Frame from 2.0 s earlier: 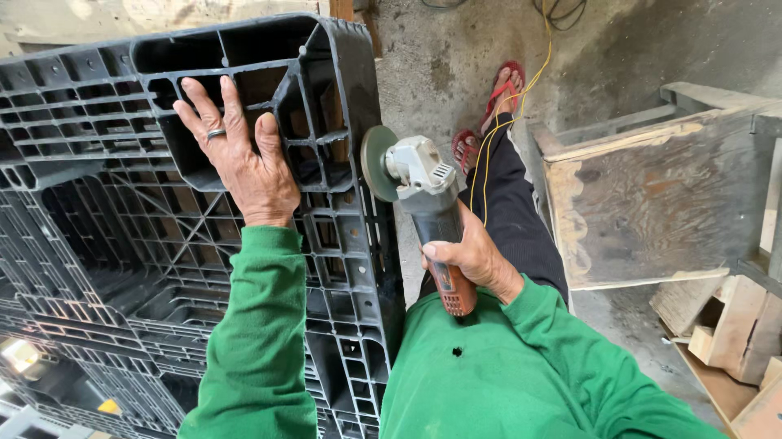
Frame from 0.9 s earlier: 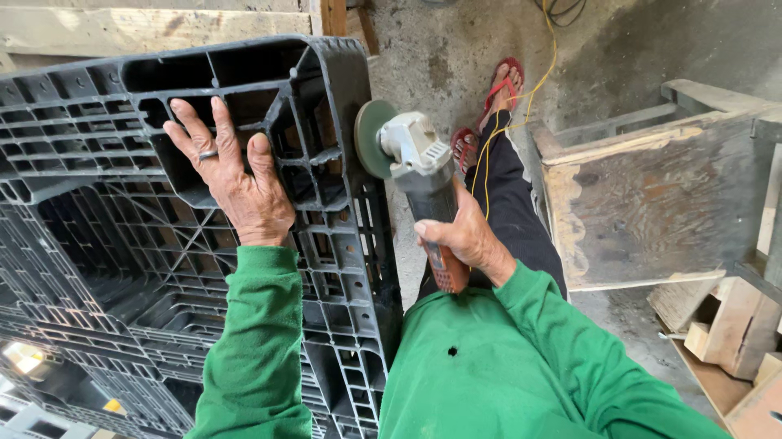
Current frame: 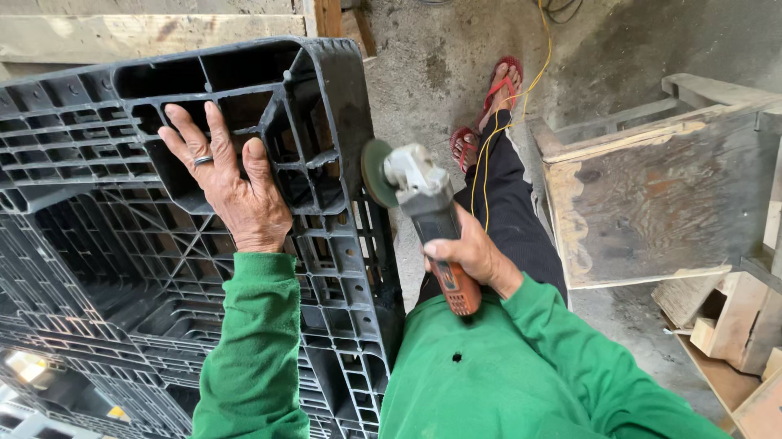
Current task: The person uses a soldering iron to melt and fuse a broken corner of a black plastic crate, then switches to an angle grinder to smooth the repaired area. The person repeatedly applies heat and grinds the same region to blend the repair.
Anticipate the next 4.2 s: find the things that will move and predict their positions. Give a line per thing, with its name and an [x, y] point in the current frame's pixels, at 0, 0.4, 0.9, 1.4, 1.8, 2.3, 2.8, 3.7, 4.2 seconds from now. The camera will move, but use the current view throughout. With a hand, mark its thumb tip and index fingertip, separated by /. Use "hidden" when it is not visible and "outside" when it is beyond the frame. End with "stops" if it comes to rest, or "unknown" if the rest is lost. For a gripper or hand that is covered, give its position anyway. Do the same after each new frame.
orange and grey angle grinder: [434, 219] [435, 209] [428, 177] [427, 172] [441, 183] [440, 225] [436, 212] [427, 228] [446, 256]
left hand: [257, 142]/[212, 98] [257, 141]/[213, 104] [257, 141]/[214, 103] [257, 142]/[214, 102] [258, 141]/[215, 106] [259, 145]/[218, 108] [258, 143]/[216, 108] [257, 139]/[217, 105] [230, 147]/[192, 124]
right hand: [429, 247]/[421, 209] [432, 232]/[425, 207] [417, 206]/[419, 171] [412, 202]/[419, 162] [433, 211]/[427, 176] [440, 256]/[426, 222] [440, 236]/[427, 219] [426, 262]/[415, 223] [439, 300]/[437, 234]

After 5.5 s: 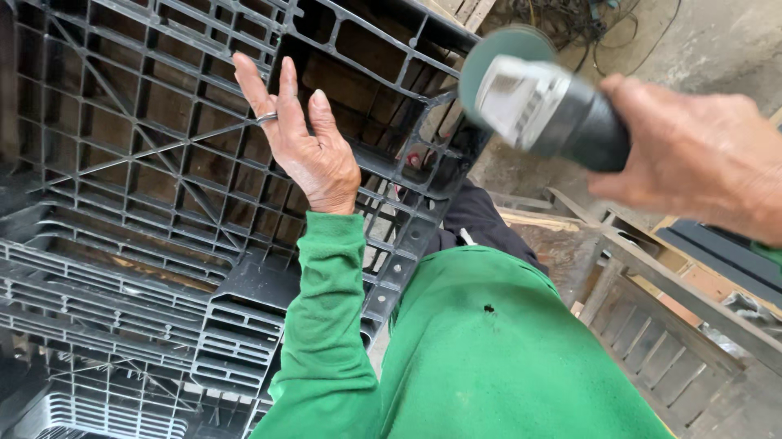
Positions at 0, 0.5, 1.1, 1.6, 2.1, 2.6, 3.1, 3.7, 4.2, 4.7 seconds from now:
orange and grey angle grinder: [574, 122] [576, 121] [497, 191] [512, 154] [516, 195] [510, 270] [549, 211] [641, 111] outside outside
left hand: [315, 89]/[289, 61] [312, 87]/[288, 55] [305, 87]/[283, 50] [308, 86]/[284, 47] [309, 88]/[286, 48] [317, 87]/[295, 55] [318, 89]/[296, 51] [315, 89]/[292, 50] [726, 120]/outside outside
right hand: [593, 181]/[603, 115] [593, 173]/[608, 109] [518, 233]/[517, 159] [560, 200]/[549, 127] [550, 236]/[544, 166] [520, 309]/[520, 242] [560, 257]/[565, 196] [634, 164]/[657, 96] outside outside

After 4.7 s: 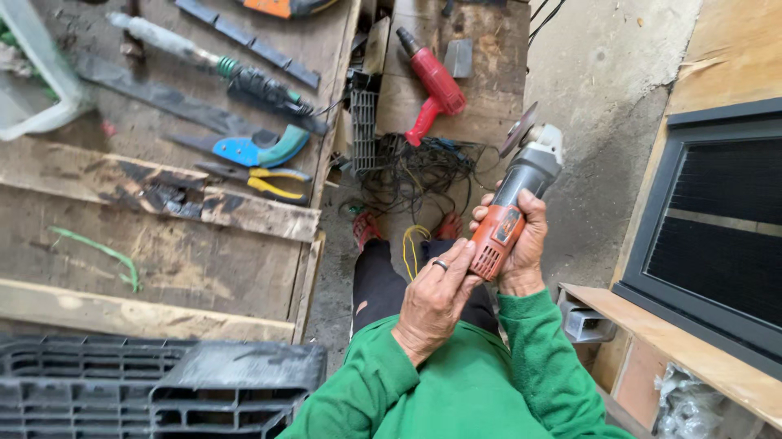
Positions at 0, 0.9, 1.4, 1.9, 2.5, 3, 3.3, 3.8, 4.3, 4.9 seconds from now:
orange and grey angle grinder: [519, 193] [549, 130] [519, 111] [510, 87] [501, 81] [501, 80] [501, 77] [496, 64] [509, 56] [502, 96]
left hand: [476, 278]/[471, 240] [555, 137]/[538, 140] [543, 110]/[533, 114] [530, 82]/[517, 88] [524, 67]/[503, 76] [525, 65]/[504, 74] [524, 61]/[505, 71] [512, 61]/[484, 71] [524, 82]/[507, 72] [349, 154]/[333, 143]
right hand: [527, 193]/[502, 185] [548, 125]/[550, 121] [520, 112]/[527, 95] [513, 86]/[519, 69] [496, 85]/[506, 74] [494, 85]/[506, 73] [494, 82]/[504, 70] [511, 55]/[499, 64] [507, 71]/[508, 72] [312, 95]/[309, 82]

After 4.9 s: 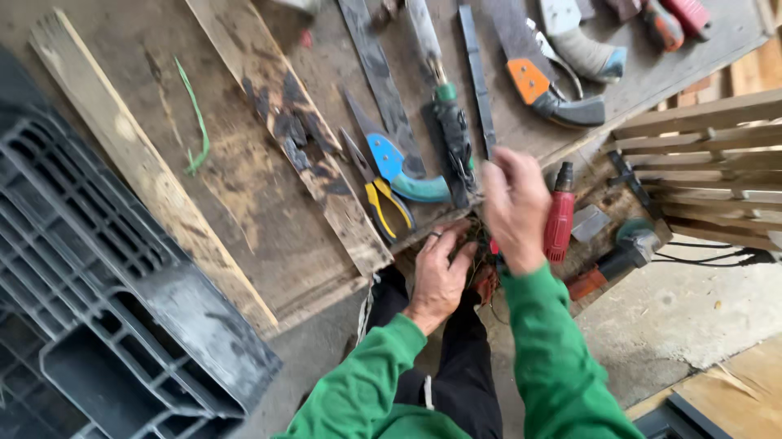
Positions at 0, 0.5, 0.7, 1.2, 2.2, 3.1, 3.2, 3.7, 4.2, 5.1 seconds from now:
green and black soldering iron: [444, 94] [453, 81] [468, 229] outside outside outside outside outside outside outside
left hand: [472, 245]/[467, 223] [343, 341]/[337, 318] outside outside [201, 371]/[205, 336] [200, 365]/[210, 335] [197, 367]/[207, 339] [201, 366]/[208, 336] [201, 367]/[207, 337] [201, 358]/[202, 330]
right hand: [492, 172]/[499, 159] [458, 120]/[473, 110] [477, 247]/[483, 227] outside outside outside outside outside outside outside

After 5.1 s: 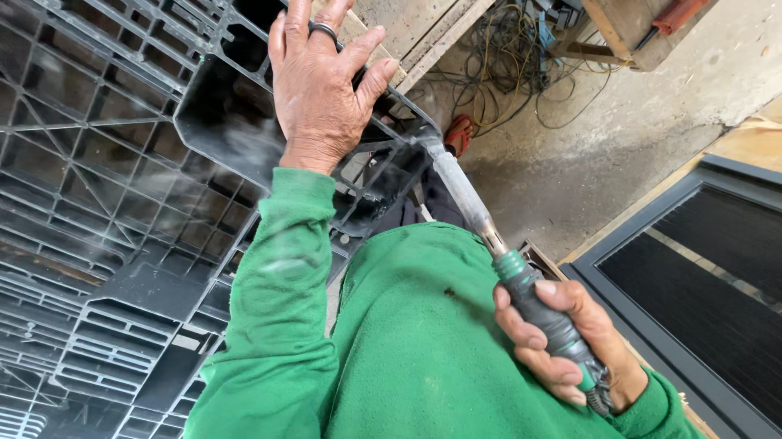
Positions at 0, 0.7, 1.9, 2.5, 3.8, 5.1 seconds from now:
green and black soldering iron: [501, 254] [497, 251] [543, 195] [581, 167] [559, 201] [518, 269]
left hand: [391, 67]/[377, 33] [390, 65]/[379, 37] [329, 159]/[305, 137] [327, 172]/[283, 162] [328, 171]/[291, 161] [334, 175]/[315, 160]
right hand: [549, 285]/[506, 307] [504, 306]/[517, 242] [581, 239]/[555, 180] [631, 181]/[596, 177] [602, 245]/[575, 184] [524, 329]/[524, 266]

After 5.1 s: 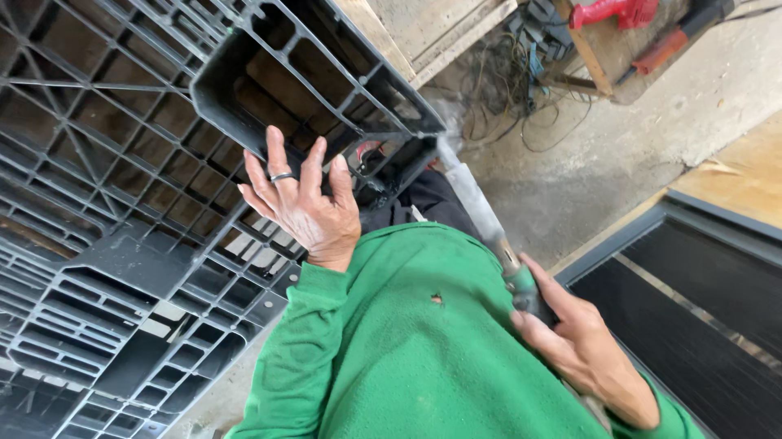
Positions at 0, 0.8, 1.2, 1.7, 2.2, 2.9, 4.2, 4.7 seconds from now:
green and black soldering iron: [510, 261] [505, 243] [507, 251] [498, 244] [529, 261] [525, 230] [481, 203] [503, 178]
left hand: [341, 157]/[323, 142] [341, 157]/[324, 141] [343, 156]/[325, 141] [344, 157]/[330, 142] [341, 158]/[323, 140] [290, 186]/[286, 164] [285, 207]/[256, 196] [268, 260]/[235, 263]
right hand: [513, 317]/[515, 259] [514, 298]/[524, 233] [522, 288]/[502, 252] [539, 270]/[497, 281] [535, 308]/[523, 266] [540, 273]/[541, 219] [543, 220]/[491, 191] [554, 209]/[513, 160]

